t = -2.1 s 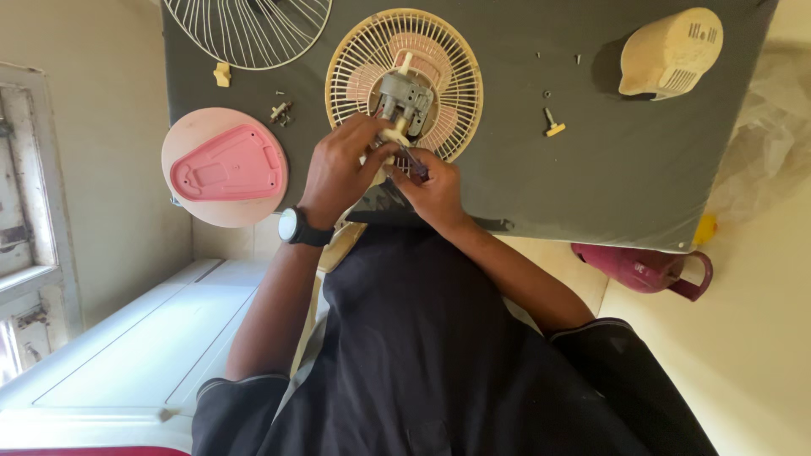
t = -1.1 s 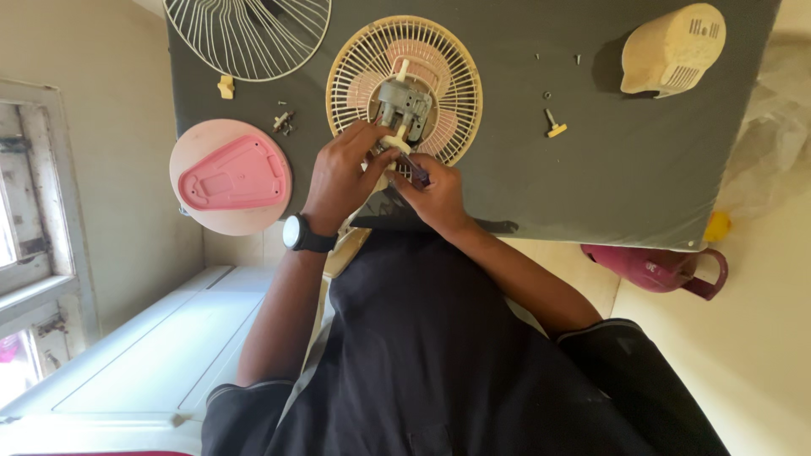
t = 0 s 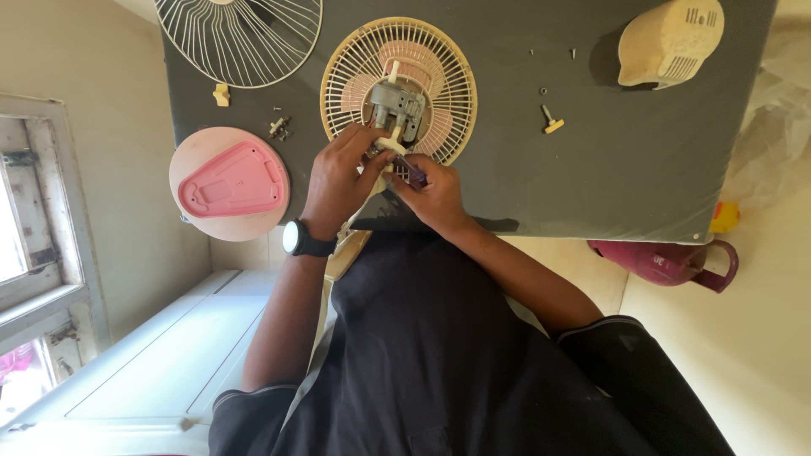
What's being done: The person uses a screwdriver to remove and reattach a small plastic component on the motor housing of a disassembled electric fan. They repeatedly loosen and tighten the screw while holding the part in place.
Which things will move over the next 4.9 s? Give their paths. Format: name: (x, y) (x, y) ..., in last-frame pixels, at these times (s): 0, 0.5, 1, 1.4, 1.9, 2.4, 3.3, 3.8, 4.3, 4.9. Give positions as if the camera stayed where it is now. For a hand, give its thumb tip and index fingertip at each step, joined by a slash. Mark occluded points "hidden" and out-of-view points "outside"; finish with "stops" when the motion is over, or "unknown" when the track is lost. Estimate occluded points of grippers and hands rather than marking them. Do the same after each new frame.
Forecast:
white plastic crank wheel with shaft: (390, 144) (390, 145) (392, 145) (393, 144) (393, 144) (390, 142) (381, 141) (369, 154) (359, 159) (365, 163)
left hand: (396, 150)/(390, 130) (397, 150)/(389, 131) (398, 150)/(390, 130) (397, 148)/(391, 130) (401, 150)/(384, 132) (402, 149)/(385, 129) (381, 144)/(373, 124) (365, 155)/(365, 137) (359, 161)/(356, 141) (365, 168)/(357, 149)

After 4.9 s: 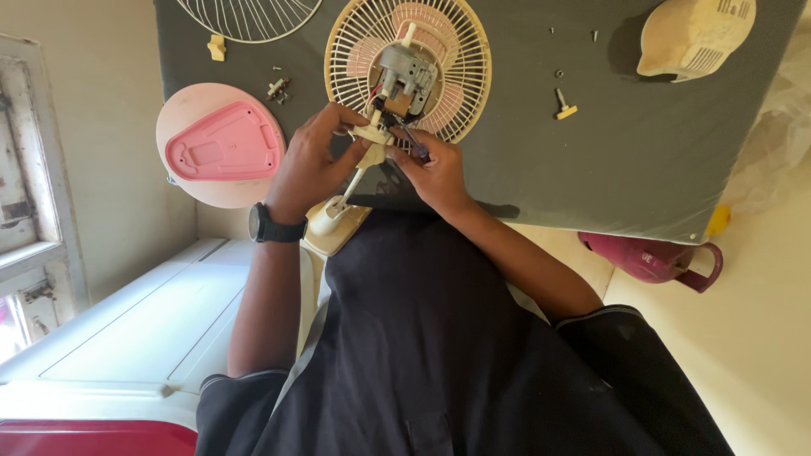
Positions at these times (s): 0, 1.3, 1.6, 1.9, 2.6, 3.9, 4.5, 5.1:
purple-handled screwdriver: (413, 143) (415, 143) (415, 133) (427, 126) (506, 172) (556, 171) (527, 65) (559, 55)
white plastic crank wheel with shaft: (371, 133) (373, 142) (376, 139) (370, 136) (404, 188) (470, 196) (441, 157) (459, 131)
flat metal link arm: (392, 144) hidden hidden hidden (437, 185) (492, 205) (460, 171) (484, 140)
left hand: (372, 139)/(364, 117) (369, 145)/(365, 128) (375, 144)/(369, 126) (370, 137)/(366, 116) (399, 188)/(399, 167) (461, 213)/(457, 184) (441, 164)/(427, 144) (458, 136)/(447, 113)
right hand: (390, 150)/(394, 129) (392, 146)/(397, 125) (394, 138)/(390, 124) (397, 132)/(396, 121) (452, 189)/(454, 172) (519, 186)/(512, 193) (517, 80)/(511, 90) (544, 71)/(530, 72)

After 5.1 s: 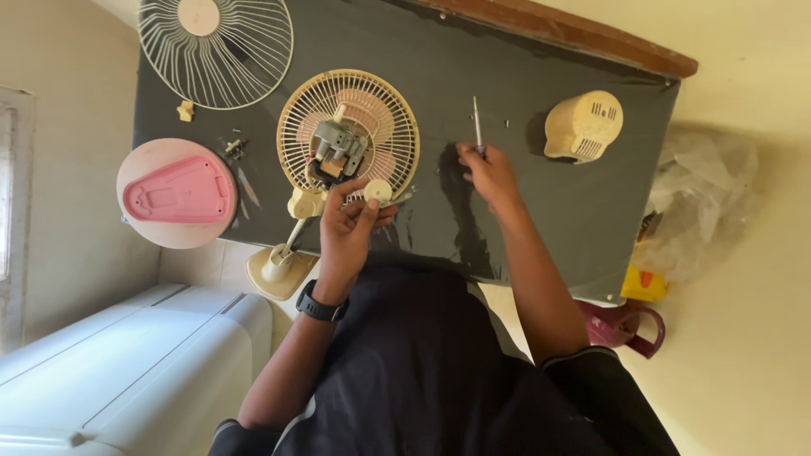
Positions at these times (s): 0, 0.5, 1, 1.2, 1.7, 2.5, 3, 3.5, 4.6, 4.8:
purple-handled screwdriver: (479, 133) (453, 218) (435, 226) (430, 221) (429, 219) (430, 217) (432, 217) (435, 221) (458, 230) (448, 231)
white plastic crank wheel with shaft: (378, 191) (379, 172) (373, 164) (373, 162) (373, 161) (372, 162) (374, 165) (397, 181) (384, 179) (386, 181)
flat metal link arm: (399, 199) (403, 179) (404, 164) (404, 161) (402, 160) (401, 157) (402, 156) (421, 162) (405, 210) hidden
left hand: (375, 195)/(369, 176) (375, 184)/(373, 164) (369, 178)/(365, 163) (370, 177)/(362, 167) (370, 177)/(362, 169) (372, 175)/(364, 168) (374, 179)/(366, 172) (390, 192)/(382, 181) (397, 203)/(393, 184) (398, 206)/(396, 183)
right hand: (466, 145)/(459, 146) (459, 241)/(463, 223) (436, 236)/(441, 218) (432, 231)/(437, 213) (430, 228)/(434, 211) (429, 226)/(433, 213) (430, 226)/(436, 215) (432, 223)/(439, 214) (461, 238)/(470, 226) (446, 237)/(458, 225)

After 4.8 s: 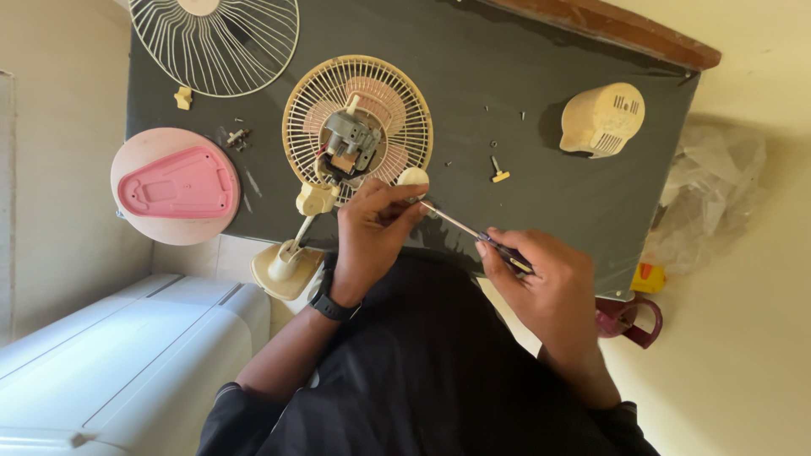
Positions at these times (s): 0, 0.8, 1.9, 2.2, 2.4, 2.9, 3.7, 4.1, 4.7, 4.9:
purple-handled screwdriver: (483, 238) (478, 235) (476, 231) (475, 229) (475, 229) (476, 229) (475, 227) (480, 229) (516, 205) (476, 200)
left hand: (424, 207)/(424, 184) (427, 215)/(427, 188) (427, 218)/(429, 197) (429, 215)/(430, 194) (429, 215)/(430, 195) (431, 218)/(432, 197) (433, 218)/(435, 198) (434, 218)/(436, 198) (429, 213)/(430, 191) (434, 214)/(434, 189)
right hand: (481, 244)/(494, 232) (476, 244)/(485, 224) (475, 237)/(505, 242) (473, 240)/(494, 237) (472, 235)/(503, 240) (462, 250)/(494, 231) (476, 230)/(506, 241) (469, 233)/(500, 221) (510, 212)/(524, 214) (453, 211)/(468, 200)

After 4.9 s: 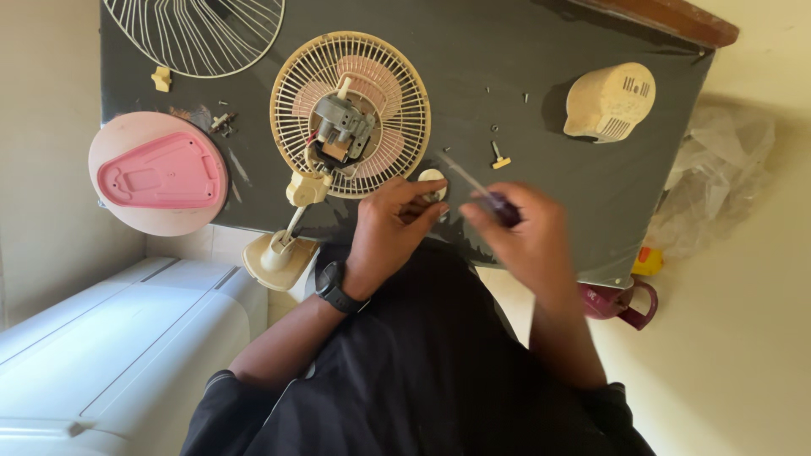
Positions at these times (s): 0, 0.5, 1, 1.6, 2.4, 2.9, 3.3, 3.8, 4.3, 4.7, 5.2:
purple-handled screwdriver: (487, 195) (453, 192) (448, 193) (444, 190) (434, 197) (439, 192) (433, 196) (427, 193) (466, 177) (470, 174) (449, 191)
white plastic crank wheel with shaft: (432, 182) (427, 180) (429, 179) (426, 176) (422, 176) stops
left hand: (442, 209)/(442, 183) (436, 209)/(441, 184) (433, 210)/(436, 187) (432, 207)/(438, 181) (429, 205)/(435, 179) (428, 203)/(434, 179) (428, 203)/(434, 174) (425, 206)/(430, 175) stops
right hand: (463, 206)/(478, 195) (437, 199)/(452, 197) (436, 202)/(450, 194) (436, 199)/(447, 194) (436, 203)/(442, 192) (428, 200)/(439, 192) (433, 203)/(443, 194) (428, 202)/(443, 198) (456, 190)/(463, 182) (461, 189)/(462, 190) (460, 195)/(451, 212)

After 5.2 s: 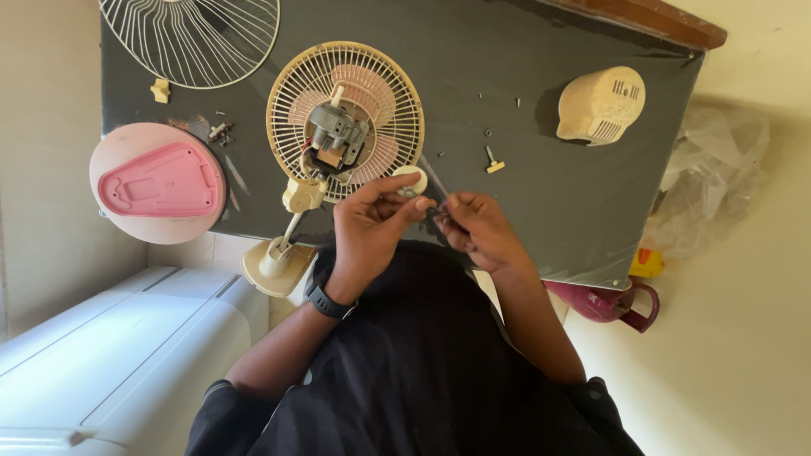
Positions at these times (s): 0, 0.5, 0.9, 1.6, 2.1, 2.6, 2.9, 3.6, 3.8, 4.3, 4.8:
purple-handled screwdriver: (442, 193) (491, 180) (488, 198) (491, 186) (496, 186) (487, 191) (487, 190) (482, 185) (483, 186) (485, 179) (484, 179)
white plastic crank wheel with shaft: (411, 180) (412, 187) (424, 198) (426, 206) (422, 201) (417, 197) (413, 194) (412, 193) (410, 192) (422, 185) (418, 183)
flat metal link arm: (433, 209) (456, 197) (455, 221) (456, 215) (457, 216) (448, 209) (448, 206) (447, 204) stops
left hand: (421, 204)/(416, 179) (412, 201)/(419, 183) (422, 216)/(410, 165) (421, 227)/(420, 189) (420, 221)/(413, 174) (411, 209)/(393, 195) (406, 206)/(392, 191) (413, 209)/(392, 189) (412, 206)/(391, 187) (416, 207)/(418, 186) (424, 214)/(412, 198)
right hand: (453, 196)/(444, 213) (482, 208)/(479, 208) (483, 228)/(486, 220) (484, 219)/(489, 210) (484, 221)/(493, 217) (477, 220)/(488, 219) (475, 217)/(485, 215) (472, 212)/(480, 208) (470, 215)/(483, 211) (473, 205)/(486, 208) (472, 206)/(483, 210)

